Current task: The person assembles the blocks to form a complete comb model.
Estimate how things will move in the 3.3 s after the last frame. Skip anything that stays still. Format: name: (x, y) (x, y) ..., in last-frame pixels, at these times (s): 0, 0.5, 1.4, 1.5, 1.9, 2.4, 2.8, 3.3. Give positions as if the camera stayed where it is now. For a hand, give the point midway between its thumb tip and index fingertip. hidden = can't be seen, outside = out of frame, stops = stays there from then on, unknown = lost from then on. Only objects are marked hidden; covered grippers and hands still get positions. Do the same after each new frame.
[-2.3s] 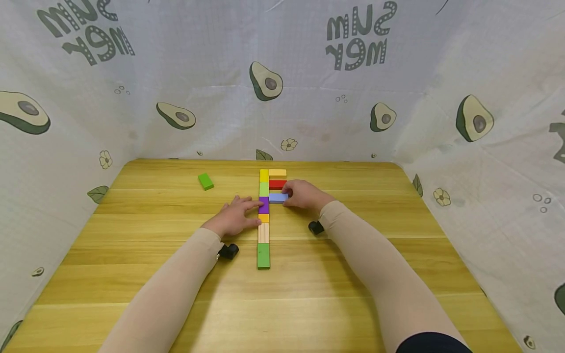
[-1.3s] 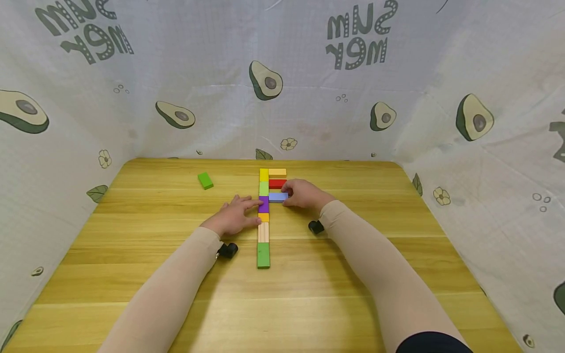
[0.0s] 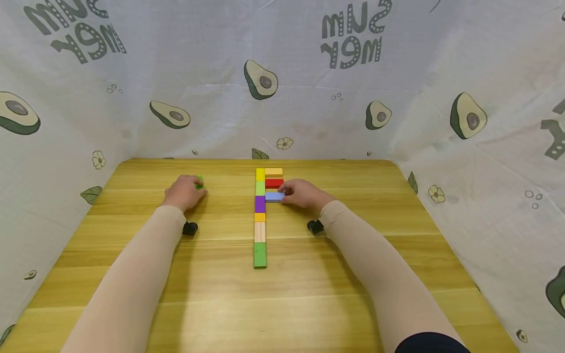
bright green block: (199, 182) (199, 186) (259, 202) (263, 204) (274, 209) (278, 211) stops
left hand: (213, 188) (204, 188) (264, 206) (268, 208) (279, 213) (283, 212) stops

